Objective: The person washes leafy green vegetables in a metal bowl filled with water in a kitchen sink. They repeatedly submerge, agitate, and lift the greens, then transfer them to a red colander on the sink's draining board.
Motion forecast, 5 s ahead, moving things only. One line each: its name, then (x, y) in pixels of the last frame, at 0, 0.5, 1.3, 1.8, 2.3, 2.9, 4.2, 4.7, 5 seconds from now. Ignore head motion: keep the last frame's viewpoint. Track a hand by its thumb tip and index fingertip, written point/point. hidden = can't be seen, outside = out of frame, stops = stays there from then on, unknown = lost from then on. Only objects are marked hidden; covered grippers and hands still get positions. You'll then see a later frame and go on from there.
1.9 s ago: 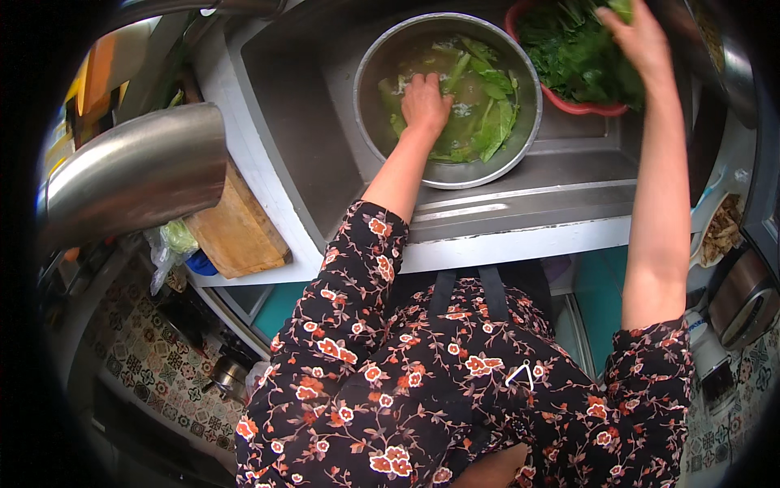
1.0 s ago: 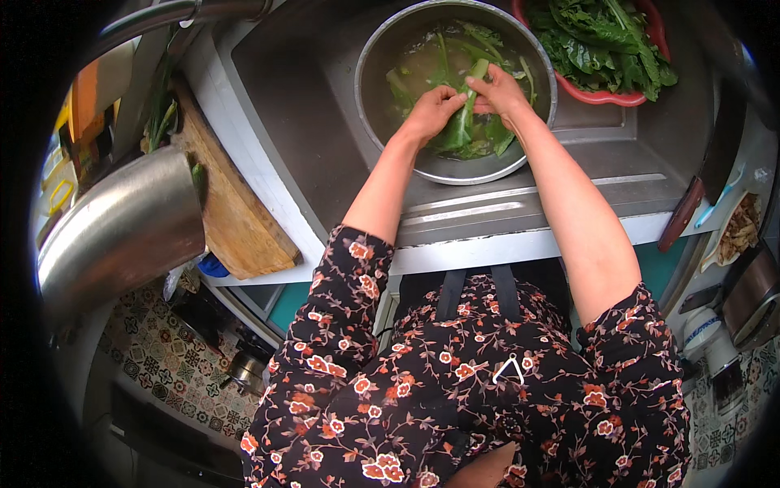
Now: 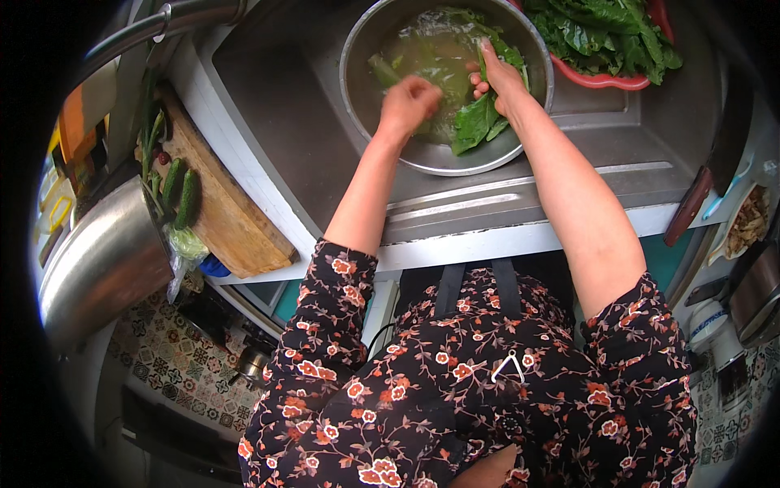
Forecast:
bunch of leafy greens: (480, 107) (480, 100) (473, 103) (480, 105) (466, 101) (468, 107) stops
left hand: (439, 92)/(435, 90) (438, 66)/(451, 69) (461, 94)/(462, 95) (408, 72)/(393, 65) (440, 112)/(434, 99) (457, 84)/(458, 82) (451, 80)/(453, 75) (461, 101)/(463, 98) (461, 97)/(464, 91)
right hand: (484, 40)/(468, 68) (457, 53)/(455, 46) (467, 58)/(462, 61) (463, 55)/(469, 73) (439, 68)/(443, 64) (461, 65)/(466, 65) (455, 61)/(459, 56) (470, 57)/(471, 61) (467, 60)/(470, 59)

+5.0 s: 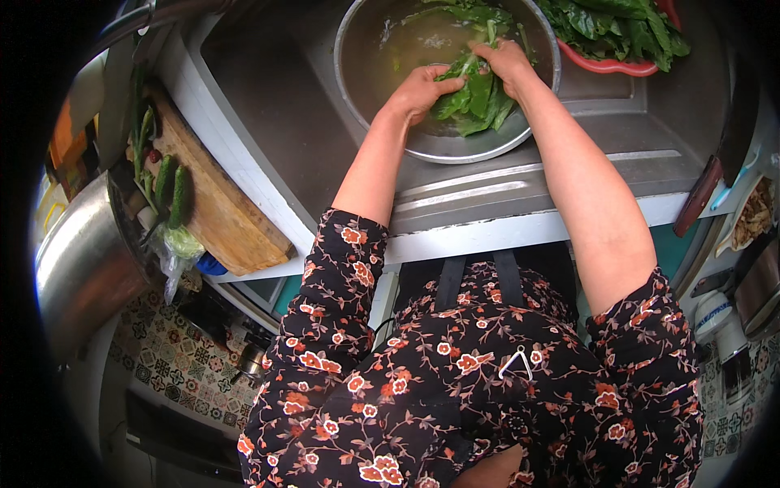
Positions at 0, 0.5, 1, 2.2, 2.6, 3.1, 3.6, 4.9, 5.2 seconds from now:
bunch of leafy greens: (475, 88) (472, 83) (498, 88) (481, 88) (481, 92) (489, 88) (485, 93) (484, 105) (496, 98)
left hand: (464, 82)/(467, 76) (438, 95)/(432, 94) (444, 12)/(452, 16) (468, 67)/(474, 78) (463, 108)/(462, 116) (458, 43)/(452, 34) (434, 10)/(434, 10) (460, 69)/(450, 78) (407, 61)/(405, 58)
right hand: (469, 45)/(472, 45) (480, 37)/(487, 38) (462, 42)/(473, 63) (466, 48)/(466, 50) (469, 46)/(468, 48) (471, 32)/(467, 39) (466, 49)/(466, 54) (457, 85)/(462, 81) (456, 60)/(470, 62)

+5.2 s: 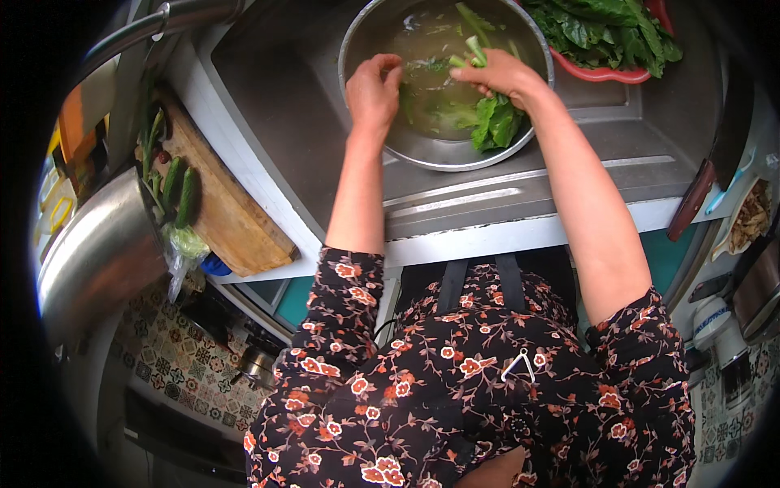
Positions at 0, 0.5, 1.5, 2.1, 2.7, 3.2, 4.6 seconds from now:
bunch of leafy greens: (492, 107) (587, 14) (599, 30) stops
small handful of leafy greens: hidden (410, 83) (410, 62) (430, 102) (404, 79) (435, 70) (404, 77)
left hand: (405, 73)/(404, 70) (413, 75)/(414, 80) (415, 69)/(409, 58) (437, 106)/(440, 92) (413, 58)/(413, 53) (418, 43)/(412, 42) (395, 54)/(403, 58)
right hand: (451, 72)/(466, 73) outside (459, 114)/(463, 106) (438, 86)/(441, 84) (454, 57)/(446, 58) (450, 64)/(449, 71) (502, 68)/(501, 59)

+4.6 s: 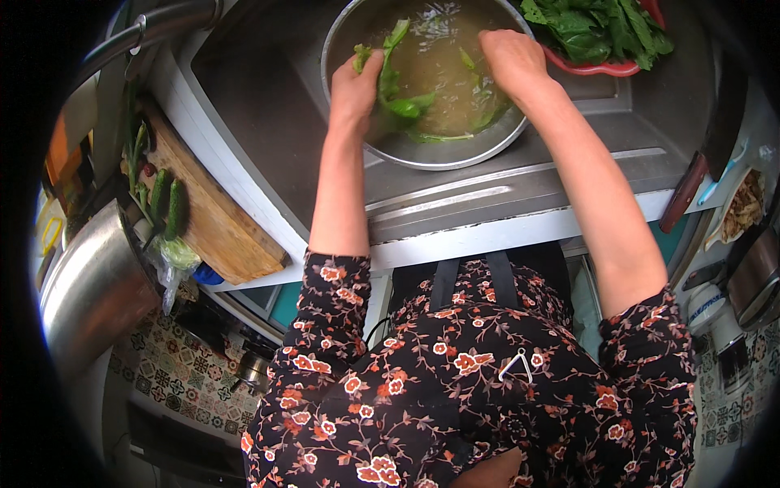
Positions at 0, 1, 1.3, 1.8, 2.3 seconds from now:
small handful of leafy greens: (390, 76) (562, 18) (558, 27) stops
small green sprig: (469, 63) (476, 90) (484, 65) (479, 69) (473, 70)
left hand: (380, 52)/(388, 56) outside (432, 125)/(434, 118) (424, 128)/(422, 123) (464, 37)/(459, 36)
right hand: (489, 62)/(489, 54) (504, 83)/(500, 74) (507, 56)/(502, 55) (490, 70)/(487, 63) (474, 80)/(474, 72)

